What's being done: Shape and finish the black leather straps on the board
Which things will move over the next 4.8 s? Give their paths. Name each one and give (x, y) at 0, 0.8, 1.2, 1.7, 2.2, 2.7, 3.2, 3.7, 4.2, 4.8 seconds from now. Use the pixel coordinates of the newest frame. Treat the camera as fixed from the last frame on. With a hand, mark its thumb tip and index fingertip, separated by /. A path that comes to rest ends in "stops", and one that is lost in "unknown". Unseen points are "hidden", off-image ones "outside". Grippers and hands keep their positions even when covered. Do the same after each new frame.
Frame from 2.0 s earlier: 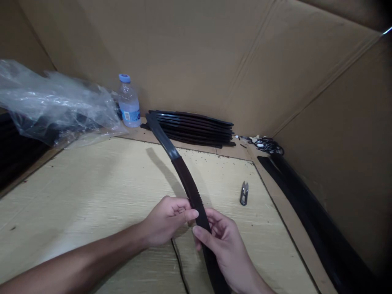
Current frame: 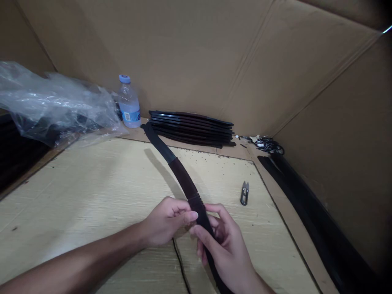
thin dark brown cord: (181, 265) (181, 265) (180, 264) (177, 269) (178, 270) (179, 270) (183, 268) (183, 270) (189, 273) (186, 267)
left hand: (199, 214)/(199, 229) (198, 218)/(193, 231) (199, 216)/(200, 224) (202, 220)/(204, 232) (204, 219)/(207, 218) (203, 218)/(208, 224) (202, 215)/(192, 222) (204, 219)/(203, 226) (207, 220)/(207, 226) (200, 215)/(193, 217)
right hand: (198, 224)/(198, 211) (197, 228)/(208, 223) (201, 223)/(201, 216) (196, 225)/(203, 224) (206, 210)/(206, 225) (206, 209)/(206, 228) (206, 208)/(207, 227) (205, 208)/(206, 223) (206, 210)/(210, 228) (194, 232)/(196, 210)

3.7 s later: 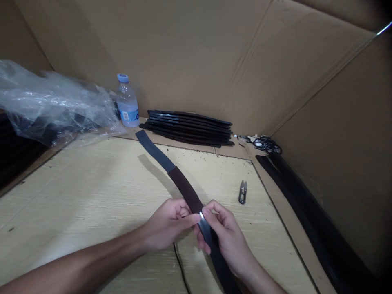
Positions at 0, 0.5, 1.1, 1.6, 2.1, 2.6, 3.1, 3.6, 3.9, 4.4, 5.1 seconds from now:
left hand: (203, 217)/(201, 224) (205, 218)/(205, 224) (198, 213)/(192, 216) (200, 215)/(199, 222) (200, 215)/(201, 226) (199, 210)/(199, 223) (199, 214)/(200, 225) (200, 219)/(194, 212) (198, 215)/(191, 219) (201, 222)/(194, 224) (197, 209)/(189, 215)
right hand: (203, 207)/(205, 221) (204, 208)/(208, 226) (193, 230)/(194, 209) (200, 215)/(206, 215) (204, 210)/(207, 228) (208, 207)/(207, 225) (208, 210)/(209, 227) (198, 224)/(199, 205) (194, 225)/(202, 217) (206, 210)/(208, 228) (200, 218)/(197, 204)

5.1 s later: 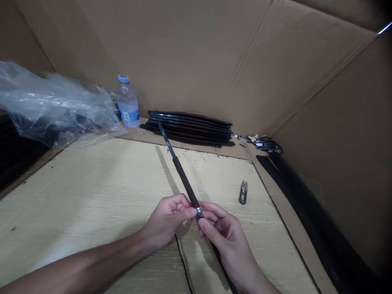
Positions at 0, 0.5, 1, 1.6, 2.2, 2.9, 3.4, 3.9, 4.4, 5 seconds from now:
left hand: (197, 209)/(190, 215) (197, 211)/(195, 220) (192, 202)/(185, 212) (195, 207)/(191, 208) (193, 202)/(183, 214) (195, 205)/(187, 214) (197, 211)/(188, 218) (197, 210)/(189, 216) (197, 213)/(187, 218) (200, 221)/(193, 216)
right hand: (200, 219)/(197, 204) (192, 232)/(200, 215) (202, 216)/(200, 205) (194, 237)/(196, 198) (205, 211)/(202, 222) (205, 213)/(203, 220) (193, 229)/(193, 215) (202, 217)/(197, 213) (194, 229)/(199, 214) (197, 227)/(197, 204)

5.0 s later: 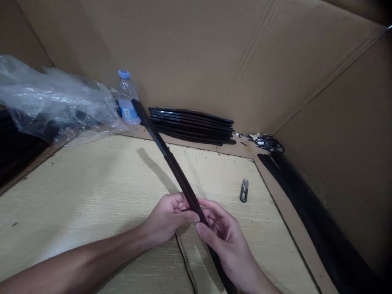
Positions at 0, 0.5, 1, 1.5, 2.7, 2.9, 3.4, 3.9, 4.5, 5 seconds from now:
black curved strap with brown wrap: (186, 188) (190, 187) (192, 187) (191, 180) (189, 182) (189, 183) (186, 183) (184, 182) (187, 186) (187, 185)
left hand: (201, 219)/(194, 213) (197, 209)/(188, 216) (199, 216)/(190, 216) (198, 206)/(190, 211) (198, 205)/(191, 213) (197, 204)/(189, 211) (201, 212)/(204, 203) (200, 207)/(198, 209) (196, 207)/(197, 204) (196, 207)/(197, 207)
right hand: (198, 224)/(198, 202) (203, 216)/(200, 222) (194, 227)/(199, 215) (206, 214)/(203, 213) (199, 218)/(196, 207) (201, 217)/(196, 207) (197, 224)/(201, 207) (237, 208)/(244, 206) (254, 226)/(273, 219) (247, 207)/(257, 203)

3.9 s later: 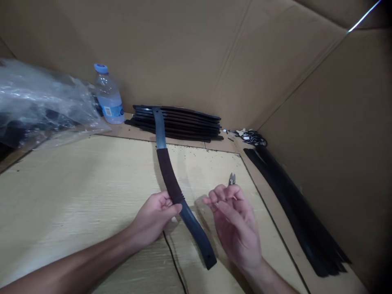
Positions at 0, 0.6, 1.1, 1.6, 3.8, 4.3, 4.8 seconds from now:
thin dark brown cord: (175, 263) (177, 260) (177, 260) (179, 261) (187, 284) (186, 287) outside
left hand: (188, 205)/(185, 207) (183, 205)/(186, 202) (184, 205)/(185, 204) (184, 206)/(185, 204) (183, 208)/(180, 210) stops
right hand: (220, 203)/(228, 200) (235, 219)/(253, 210) (229, 201)/(240, 196) (233, 203)/(243, 197) unknown

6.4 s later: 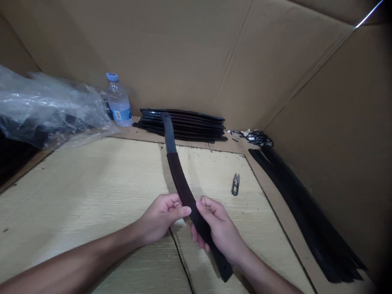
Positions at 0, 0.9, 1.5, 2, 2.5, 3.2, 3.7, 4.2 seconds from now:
black curved strap with brown wrap: (181, 185) (182, 189) (184, 182) (174, 181) (178, 183) (177, 183) (176, 180) (188, 188)
left hand: (192, 210)/(193, 211) (192, 215)/(198, 215) (189, 200)/(185, 210) (193, 212)/(194, 207) (193, 212)/(192, 215) (192, 208)/(193, 214) (190, 204)/(190, 204) (192, 209)/(199, 214)
right hand: (198, 199)/(197, 216) (198, 199)/(196, 217) (199, 200)/(202, 211) (188, 218)/(187, 205) (191, 212)/(197, 215) (199, 203)/(199, 220) (189, 216)/(190, 201) (186, 229)/(193, 214)

